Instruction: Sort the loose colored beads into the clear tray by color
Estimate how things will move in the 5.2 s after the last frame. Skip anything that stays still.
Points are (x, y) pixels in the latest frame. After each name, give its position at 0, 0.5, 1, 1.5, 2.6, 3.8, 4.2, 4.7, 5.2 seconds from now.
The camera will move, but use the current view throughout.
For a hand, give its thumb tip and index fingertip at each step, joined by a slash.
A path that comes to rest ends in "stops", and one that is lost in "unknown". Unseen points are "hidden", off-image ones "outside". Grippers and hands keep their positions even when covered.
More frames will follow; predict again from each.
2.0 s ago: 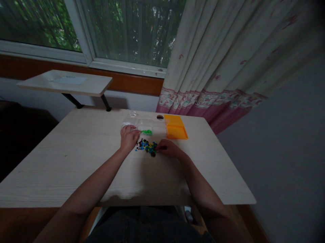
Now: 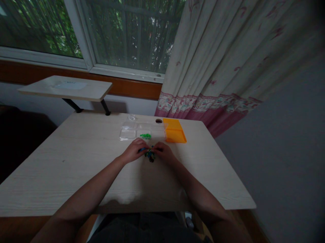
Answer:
small green bead: (150, 149) (146, 145) (141, 139) (140, 138) (137, 135) hidden hidden hidden hidden
small green bead: hidden hidden hidden hidden hidden (150, 147) (139, 135) (138, 135) hidden
left hand: (148, 151)/(150, 149) (146, 147)/(147, 146) (140, 140)/(141, 139) (140, 139)/(138, 139) (135, 136)/(136, 135) (149, 148)/(149, 147) (138, 136)/(138, 136) (137, 136)/(137, 135) (146, 146)/(149, 143)
right hand: (151, 150)/(152, 151) (155, 145)/(154, 146) (157, 151)/(154, 149) (156, 150)/(153, 148) (158, 145)/(159, 145) (153, 147)/(152, 148) stops

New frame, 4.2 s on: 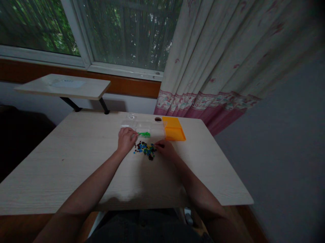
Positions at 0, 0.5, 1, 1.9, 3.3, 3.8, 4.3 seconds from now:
small green bead: hidden hidden hidden hidden hidden (148, 143) (138, 134)
left hand: (138, 135)/(138, 134) (136, 134)/(136, 134) (146, 144)/(148, 141) (146, 143)/(148, 142) (143, 141)/(146, 138) (147, 144)/(147, 144) (137, 135)/(137, 134)
right hand: (155, 146)/(154, 146) (155, 148)/(152, 147) (154, 147)/(153, 146) (152, 145)/(149, 143) (153, 146)/(151, 145) (151, 145)/(148, 145) (152, 151)/(149, 149)

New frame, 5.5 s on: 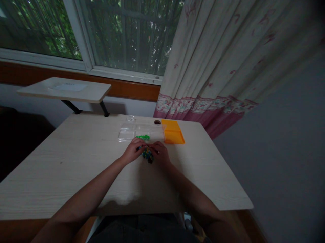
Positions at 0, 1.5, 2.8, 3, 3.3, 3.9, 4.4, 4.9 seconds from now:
small green bead: (148, 145) (137, 144) stops
small green bead: hidden hidden (144, 141) (137, 136) (137, 136) hidden hidden hidden
left hand: (147, 147)/(148, 147) (136, 137)/(138, 134) (143, 144)/(144, 142) (136, 137)/(136, 136) stops
right hand: (150, 148)/(147, 145) (151, 147)/(149, 147) (150, 147)/(147, 147) (150, 149)/(147, 148) (150, 151)/(147, 150) (141, 146)/(141, 146) (139, 142)/(139, 143) (140, 142)/(140, 143)

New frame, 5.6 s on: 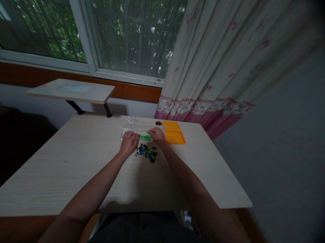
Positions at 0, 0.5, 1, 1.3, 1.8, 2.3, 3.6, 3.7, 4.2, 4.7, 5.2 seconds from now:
left hand: (138, 138)/(140, 136) (143, 145)/(144, 142) (146, 158)/(148, 153) (145, 156)/(147, 153) (145, 155)/(147, 152) (145, 155)/(147, 152) (146, 148)/(146, 148) (144, 147)/(145, 146) (142, 144)/(143, 144) stops
right hand: (149, 131)/(149, 132) (154, 148)/(151, 147) (155, 157)/(152, 156) (155, 156)/(152, 155) (155, 156)/(153, 156) (155, 156)/(154, 155) (150, 155)/(149, 154) stops

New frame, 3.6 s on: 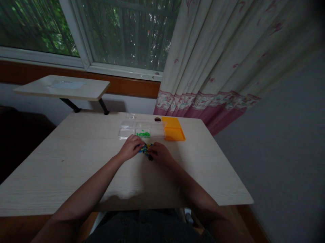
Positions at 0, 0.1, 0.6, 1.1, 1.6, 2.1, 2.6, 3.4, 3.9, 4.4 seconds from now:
small green bead: hidden hidden hidden hidden (141, 141) (136, 134) (137, 135) hidden hidden hidden
left hand: (144, 146)/(145, 146) (142, 144)/(143, 144) (140, 142)/(141, 141) (141, 142)/(141, 141) (140, 142)/(141, 141) (136, 135)/(136, 134) (136, 139)/(139, 136) (146, 148)/(149, 144) (145, 148)/(147, 145) (144, 146)/(147, 143)
right hand: (149, 152)/(148, 151) (150, 153)/(148, 152) (150, 154)/(148, 152) (150, 154)/(149, 151) (148, 154)/(148, 153) (151, 149)/(149, 149) (153, 145)/(152, 145) (150, 146)/(149, 148) (149, 146)/(148, 148) (150, 146)/(145, 145)

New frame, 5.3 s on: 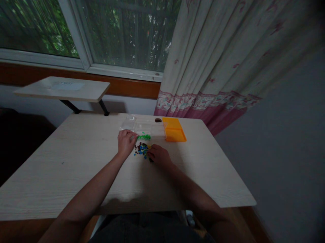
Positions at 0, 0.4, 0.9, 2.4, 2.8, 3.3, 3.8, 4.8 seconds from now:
small green bead: hidden hidden hidden hidden hidden (147, 148) (149, 143) (140, 137)
left hand: (137, 136)/(137, 135) (137, 135)/(137, 134) (147, 147)/(150, 143) (137, 136)/(137, 136) (137, 136)/(136, 136) (138, 137)/(139, 135) (147, 148)/(149, 144) (139, 138)/(139, 137)
right hand: (148, 154)/(147, 154) (150, 150)/(149, 150) (152, 145)/(150, 147) (148, 153)/(146, 152) (147, 151)/(145, 151) (148, 149)/(147, 150) (151, 145)/(149, 146) (149, 154)/(146, 153)

